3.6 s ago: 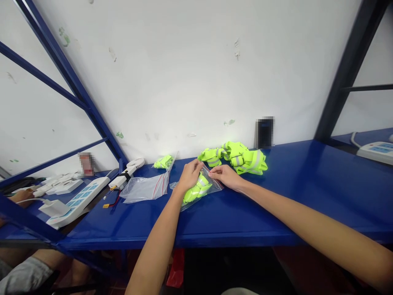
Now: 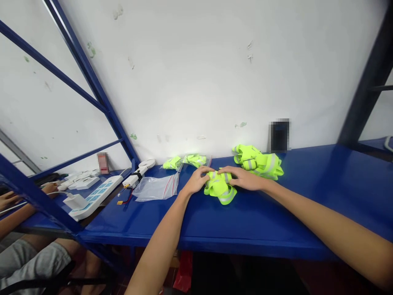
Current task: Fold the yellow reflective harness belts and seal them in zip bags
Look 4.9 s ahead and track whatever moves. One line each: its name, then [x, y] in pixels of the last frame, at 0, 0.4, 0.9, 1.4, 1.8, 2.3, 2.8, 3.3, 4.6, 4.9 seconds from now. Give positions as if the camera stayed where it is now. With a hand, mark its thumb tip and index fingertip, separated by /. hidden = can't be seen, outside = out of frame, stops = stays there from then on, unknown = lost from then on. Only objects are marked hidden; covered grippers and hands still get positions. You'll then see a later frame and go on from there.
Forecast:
yellow reflective harness belt: [220, 187] [219, 190] [231, 210] [232, 214] [231, 218] [221, 220] [226, 218] stops
left hand: [210, 177]/[215, 171] [213, 185]/[214, 165] [204, 164]/[210, 176] [212, 171]/[207, 155] [208, 165]/[209, 164] [211, 170]/[211, 164] unknown
right hand: [228, 180]/[216, 172] [225, 173]/[222, 161] [220, 176]/[218, 167] [227, 162]/[225, 158] [220, 170]/[223, 174] [221, 174]/[215, 169] [227, 162]/[223, 160] [223, 170]/[222, 165] [227, 169]/[226, 155] [226, 169]/[219, 159]

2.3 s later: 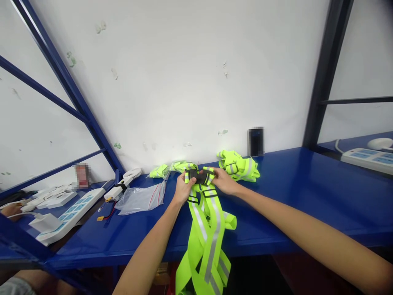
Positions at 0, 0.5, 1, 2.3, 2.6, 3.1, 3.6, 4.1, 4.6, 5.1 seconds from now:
yellow reflective harness belt: [206, 226] [210, 224] [211, 223] [211, 224] [212, 224] [210, 224] [210, 223] [207, 228] [198, 219] [199, 212]
right hand: [205, 181]/[200, 176] [210, 168]/[207, 167] [206, 177]/[206, 172] [211, 175]/[210, 162] [210, 175]/[203, 166] [205, 177]/[202, 167] [206, 174]/[207, 165] [206, 176]/[206, 172] [205, 177]/[201, 168] [205, 177]/[203, 171]

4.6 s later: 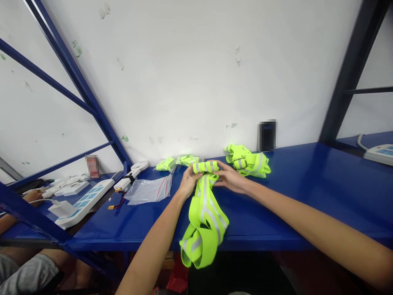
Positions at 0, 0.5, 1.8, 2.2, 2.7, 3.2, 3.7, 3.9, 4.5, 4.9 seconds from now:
yellow reflective harness belt: [205, 212] [206, 205] [211, 199] [211, 198] [211, 191] [207, 185] [211, 191] [215, 192] [211, 193] [208, 193]
left hand: [204, 174]/[201, 165] [204, 173]/[200, 161] [211, 179]/[204, 168] [208, 179]/[206, 169] [211, 172]/[207, 163] [210, 177]/[211, 169] [199, 186]/[201, 176] [203, 202]/[206, 194] [197, 208]/[200, 200] [195, 220]/[200, 218]
right hand: [212, 171]/[209, 162] [213, 171]/[210, 165] [214, 180]/[206, 162] [212, 179]/[202, 163] [216, 172]/[207, 160] [220, 175]/[205, 168] [221, 185]/[208, 182] [216, 177]/[209, 180] [216, 187]/[213, 174] [211, 182]/[206, 169]

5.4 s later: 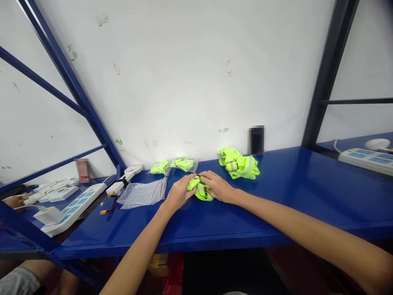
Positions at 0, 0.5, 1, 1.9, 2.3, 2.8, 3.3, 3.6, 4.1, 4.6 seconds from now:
yellow reflective harness belt: [200, 188] [203, 183] [204, 182] [200, 189] [199, 190] [201, 192] [201, 190] [200, 187] [203, 186] [211, 170]
clear zip bag: [142, 193] [142, 193] [142, 193] [142, 193] [142, 193] [142, 193] [142, 193] [143, 191] [140, 179] [185, 168]
left hand: [194, 187]/[196, 177] [197, 165]/[198, 172] [191, 165]/[194, 174] [201, 173]/[206, 169] unknown
right hand: [207, 187]/[196, 183] [202, 198]/[198, 175] [203, 175]/[200, 163] [199, 198]/[193, 181] [204, 189]/[195, 179] [203, 181]/[195, 178] [200, 202]/[195, 181] [197, 191]/[200, 180] [198, 185]/[203, 178] [210, 165]/[213, 163]

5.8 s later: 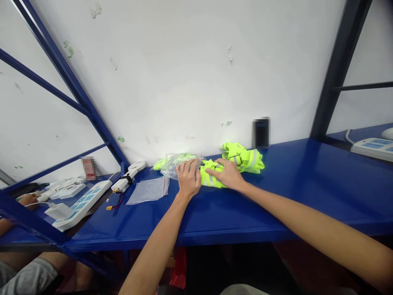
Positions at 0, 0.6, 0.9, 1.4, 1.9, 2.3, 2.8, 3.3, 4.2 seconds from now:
clear zip bag: [181, 168] [188, 171] [193, 174] [192, 176] [192, 179] [194, 180] [194, 179] [191, 178] [195, 178]
left hand: [198, 170]/[199, 159] [211, 180]/[209, 160] [213, 184]/[212, 162] [215, 187]/[208, 161] [216, 191]/[209, 162] [218, 193]/[210, 164] [220, 191]/[211, 163] [215, 189]/[207, 164] [216, 186]/[213, 166]
right hand: [207, 169]/[212, 164] [211, 164]/[216, 163] [214, 161]/[220, 167] [214, 164]/[215, 166] [212, 168]/[211, 167] [211, 170]/[209, 169] [217, 163]/[215, 168] [212, 168]/[213, 168] [211, 173]/[213, 174]

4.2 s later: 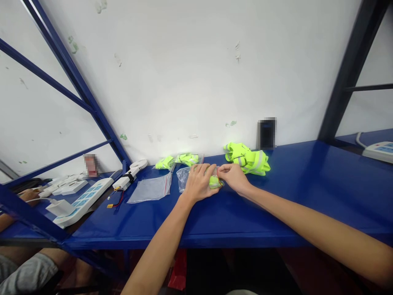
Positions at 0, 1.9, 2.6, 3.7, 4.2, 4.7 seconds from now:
yellow reflective harness belt: [213, 180] [205, 178] [198, 187] [198, 188] stops
clear zip bag: [199, 179] [204, 181] [202, 185] [202, 186] [199, 187] [200, 189]
left hand: [219, 187]/[217, 166] [219, 177]/[229, 170] [211, 165]/[211, 170] [211, 168]/[212, 171] [209, 171]/[209, 173] [210, 172]/[211, 175]
right hand: [215, 173]/[217, 175] [211, 172]/[211, 172] [212, 173]/[213, 173] [212, 172]/[213, 178] [210, 177]/[210, 180] [210, 178]/[211, 182]

